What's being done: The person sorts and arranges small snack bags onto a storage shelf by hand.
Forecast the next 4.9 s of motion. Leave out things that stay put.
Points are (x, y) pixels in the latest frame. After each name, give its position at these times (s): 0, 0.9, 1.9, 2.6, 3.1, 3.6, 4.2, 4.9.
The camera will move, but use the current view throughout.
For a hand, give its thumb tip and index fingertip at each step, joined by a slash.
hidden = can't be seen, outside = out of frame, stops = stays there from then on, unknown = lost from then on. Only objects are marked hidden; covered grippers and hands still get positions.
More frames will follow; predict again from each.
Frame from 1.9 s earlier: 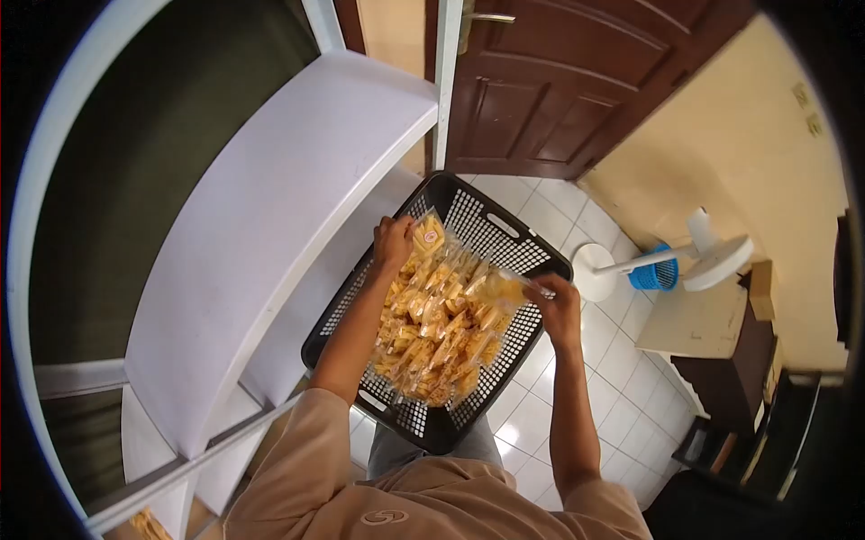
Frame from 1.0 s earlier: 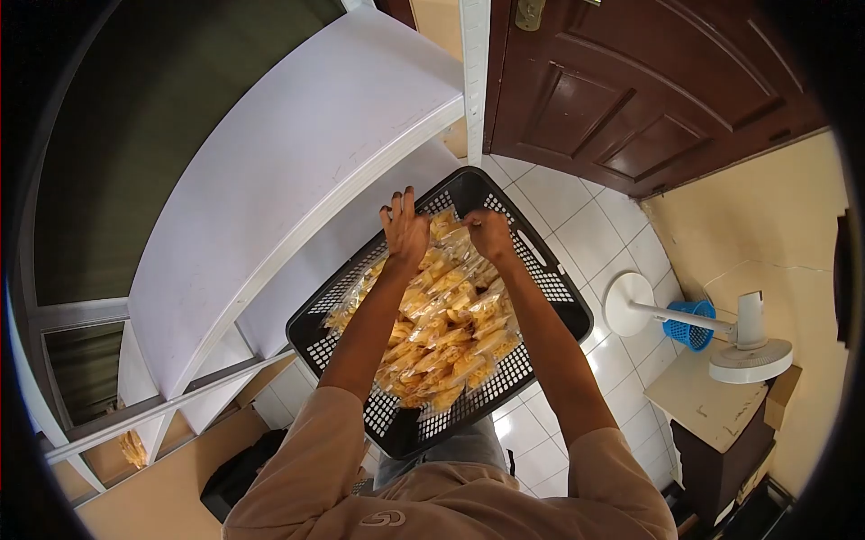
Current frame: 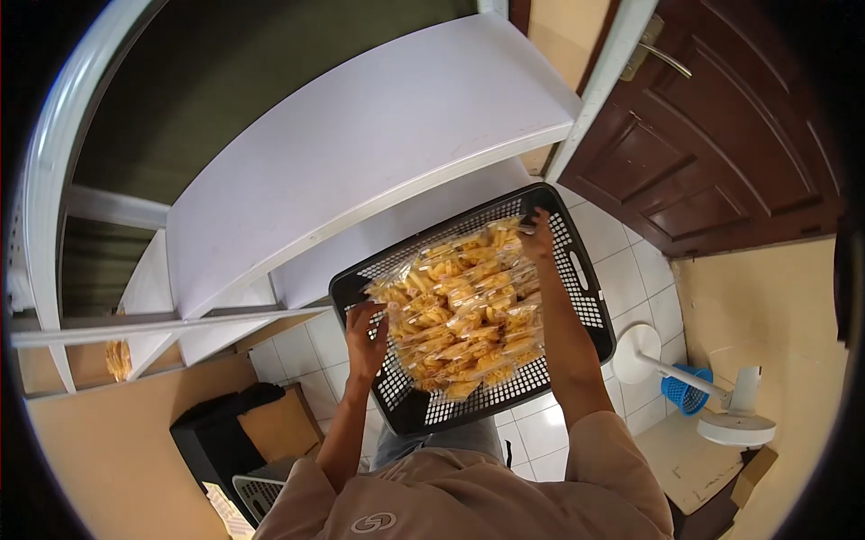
left hand: (386, 319)/(384, 307) (339, 392)/(338, 384) (352, 386)/(350, 376) (349, 386)/(347, 378) (474, 351)/(480, 339) (530, 265)/(522, 252) (525, 266)/(516, 249) (528, 275)/(522, 256)
right hand: (514, 231)/(532, 209) (521, 231)/(523, 219) (522, 222)/(522, 214) (523, 230)/(523, 225) (526, 225)/(526, 221) (528, 219)/(530, 217) (528, 222)/(529, 219) (520, 229)/(521, 225)

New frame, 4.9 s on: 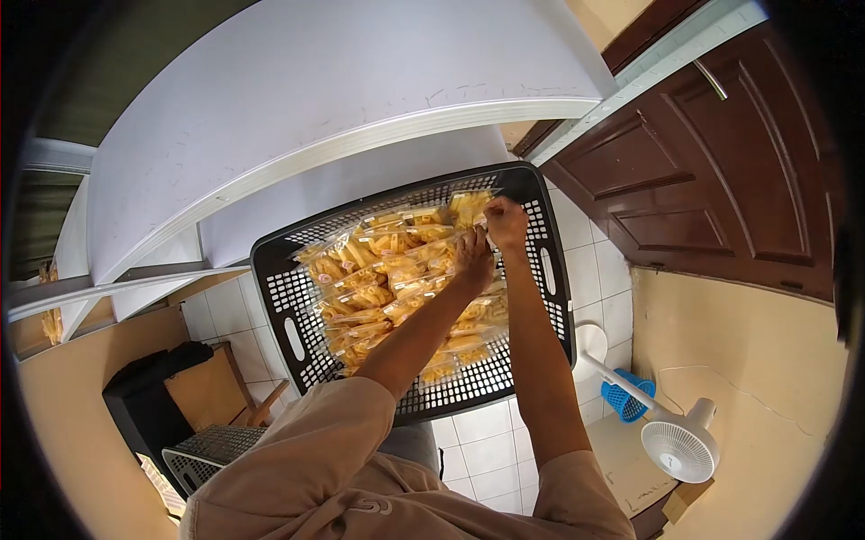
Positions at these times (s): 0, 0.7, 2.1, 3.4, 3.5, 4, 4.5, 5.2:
clear bag of yellow snack sticks: hidden hidden (50, 334) (50, 334) (49, 329) (40, 332) (49, 349) (111, 379)
clear bag of yellow snack sticks: hidden hidden (48, 300) (48, 300) (51, 293) (47, 309) (63, 360) (142, 414)
left hand: (487, 265)/(483, 241) (412, 360)/(416, 340) (146, 452)/(155, 457) (56, 318)/(53, 316) (56, 319)/(53, 315) (47, 326)/(47, 319) (57, 348)/(55, 324) (125, 384)/(125, 359)
right hand: (487, 211)/(490, 206) (483, 231)/(495, 201) (95, 375)/(99, 373) (50, 300)/(50, 294) (52, 292)/(51, 281) (50, 318)/(50, 298) (68, 372)/(67, 350) (142, 415)/(150, 403)

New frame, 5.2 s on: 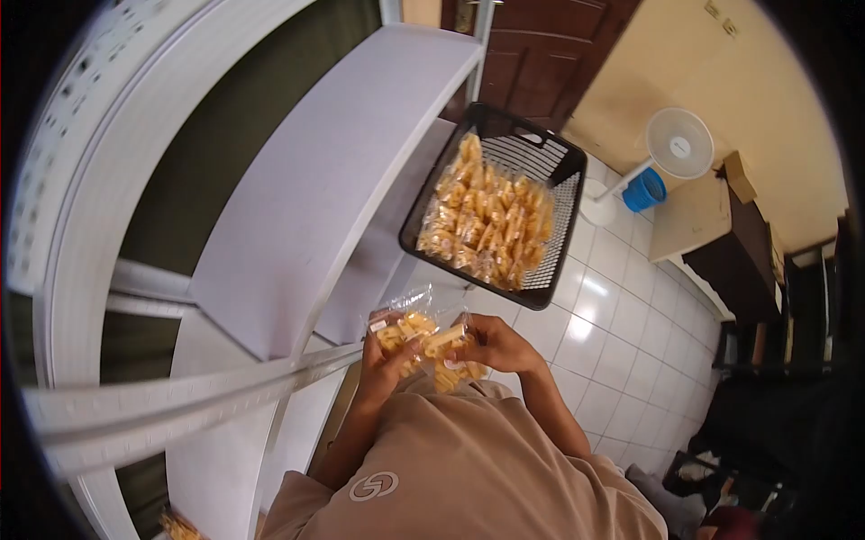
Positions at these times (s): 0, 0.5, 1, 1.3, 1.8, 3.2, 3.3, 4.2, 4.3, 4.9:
clear bag of yellow snack sticks: (404, 332) (506, 248) (568, 234) (521, 239) (510, 244) (503, 197) (501, 204) (501, 204) (501, 204) hidden
clear bag of yellow snack sticks: (453, 352) (549, 265) (606, 227) (604, 177) (508, 138) (515, 133) (499, 137) (489, 164) stops
left hand: (416, 340)/(400, 314) (526, 250)/(514, 226) (595, 225)/(578, 208) (538, 221)/(523, 214) (523, 218)/(510, 218) (543, 157)/(526, 152) (538, 169)/(524, 168) (547, 223)/(537, 228) (547, 226)/(537, 232) (537, 330)/(545, 326)
right hand: (452, 356)/(449, 337) (553, 272)/(548, 253) (614, 225)/(605, 212) (613, 175)/(607, 167) (515, 133)/(510, 131) (521, 134)/(512, 132) (505, 135)/(498, 132) (499, 164)/(491, 153) (499, 162)/(495, 152) (517, 174)/(523, 180)

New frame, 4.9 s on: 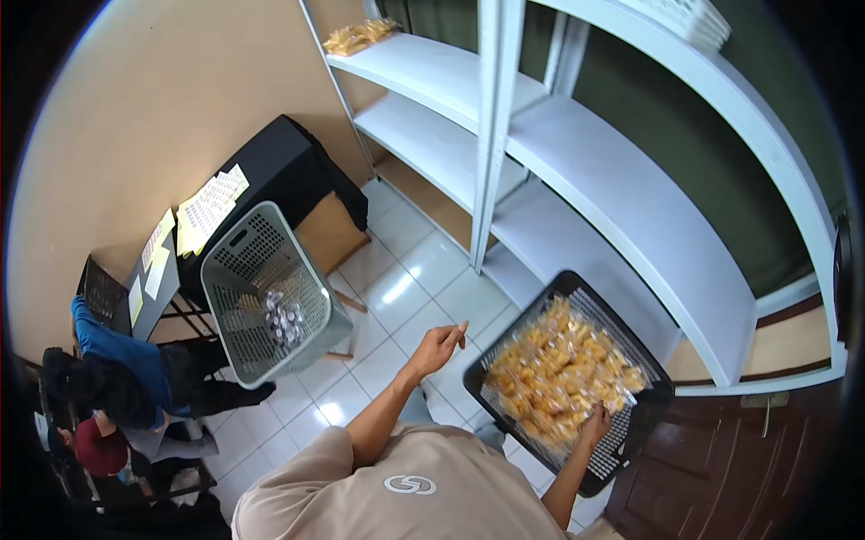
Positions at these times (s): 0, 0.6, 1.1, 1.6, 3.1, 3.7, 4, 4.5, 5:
clear bag of yellow snack sticks: hidden hidden hidden (328, 21) (331, 15) (366, 34) (382, 78) (423, 136) (546, 239)
clear bag of yellow snack sticks: hidden hidden hidden (359, 12) hidden (385, 29) (406, 56) (493, 176) (544, 327)
left hand: (463, 326)/(459, 347) (324, 291)/(329, 292) (332, 165)/(340, 174) (330, 44)/(330, 48) (334, 20)/(337, 24) (369, 39)/(380, 45) (389, 69)/(394, 80) (396, 118)/(424, 170) (546, 239)/(551, 253)
right hand: (602, 401)/(594, 407) (469, 250)/(472, 263) (423, 164)/(427, 170) (391, 74)/(392, 77) (397, 18)/(394, 20) (404, 44)/(410, 49) (406, 76)/(423, 79) (491, 204)/(510, 212) (539, 345)/(550, 359)

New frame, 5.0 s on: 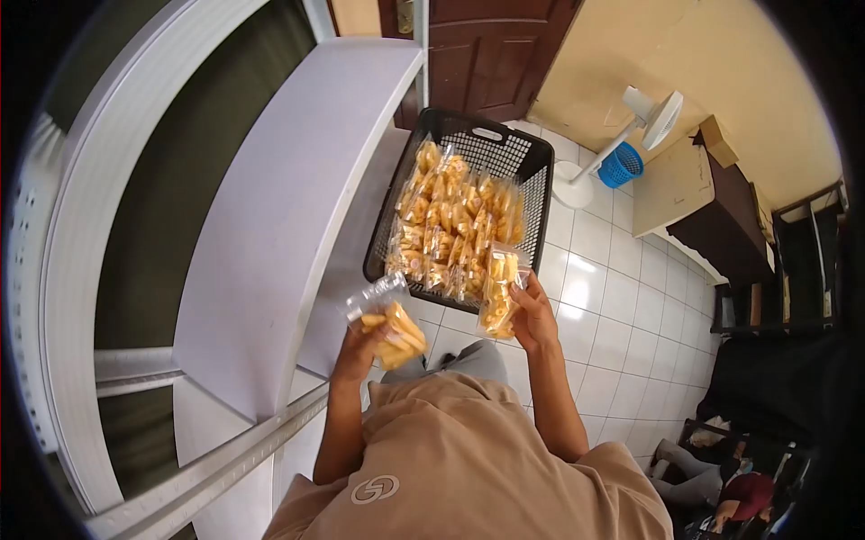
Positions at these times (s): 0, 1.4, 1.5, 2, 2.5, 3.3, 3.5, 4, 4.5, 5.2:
clear bag of yellow snack sticks: (389, 328) (483, 266) (489, 256) (517, 189) (527, 162) (475, 175) (475, 178) (475, 178) hidden hidden
clear bag of yellow snack sticks: (501, 290) (500, 134) (486, 142) (466, 169) (464, 172) (464, 172) (464, 172) (464, 172) hidden hidden
left hand: (384, 326)/(389, 312) (472, 258)/(460, 260) (476, 254)/(465, 255) (520, 185)/(509, 188) (532, 162)/(517, 161) (530, 215)/(520, 220) (534, 225)/(525, 231) (535, 261)/(525, 265) (522, 410)/(516, 408) (474, 514)/(475, 509)
right hand: (512, 284)/(511, 264) (507, 128)/(506, 125) (491, 132)/(490, 130) (468, 156)/(458, 151) (537, 147)/(517, 147) (479, 164)/(466, 160) (477, 164)/(469, 153) (478, 154)/(470, 138) (482, 234)/(479, 222) (401, 395)/(399, 392)

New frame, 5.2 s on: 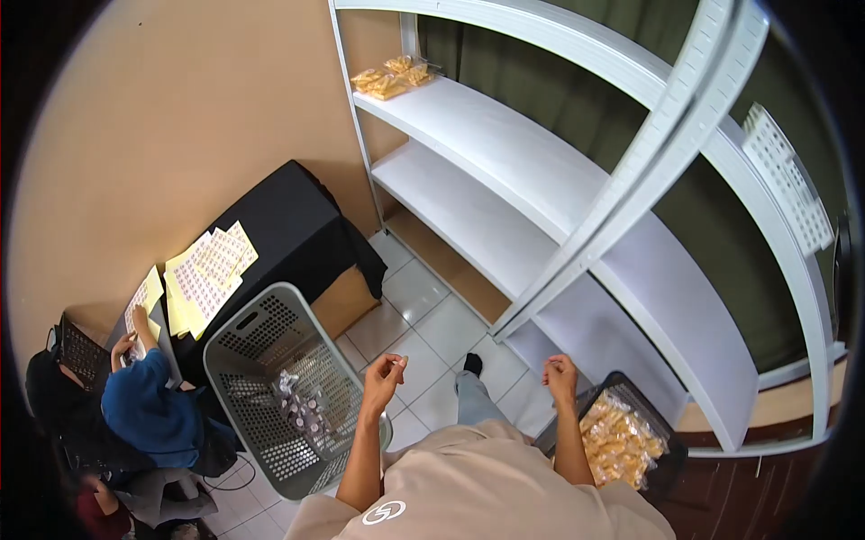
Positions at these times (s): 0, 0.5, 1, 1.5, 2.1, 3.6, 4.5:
clear bag of yellow snack sticks: (368, 80) (368, 80) (368, 80) (374, 85) (373, 62) (624, 368) (615, 495)
clear bag of yellow snack sticks: (387, 86) (387, 86) (387, 86) (388, 85) (408, 84) (613, 462) outside
left hand: (405, 359)/(404, 362) (416, 193)/(416, 201) (363, 64)/(364, 67) (380, 75)/(377, 61) (380, 57)/(370, 46) (634, 368)/(643, 372) (626, 499)/(639, 488)
right hand: (546, 362)/(549, 361) (503, 251)/(507, 257) (424, 112)/(427, 118) (387, 85)/(391, 94) (415, 87)/(417, 87) (605, 463)/(614, 464) outside

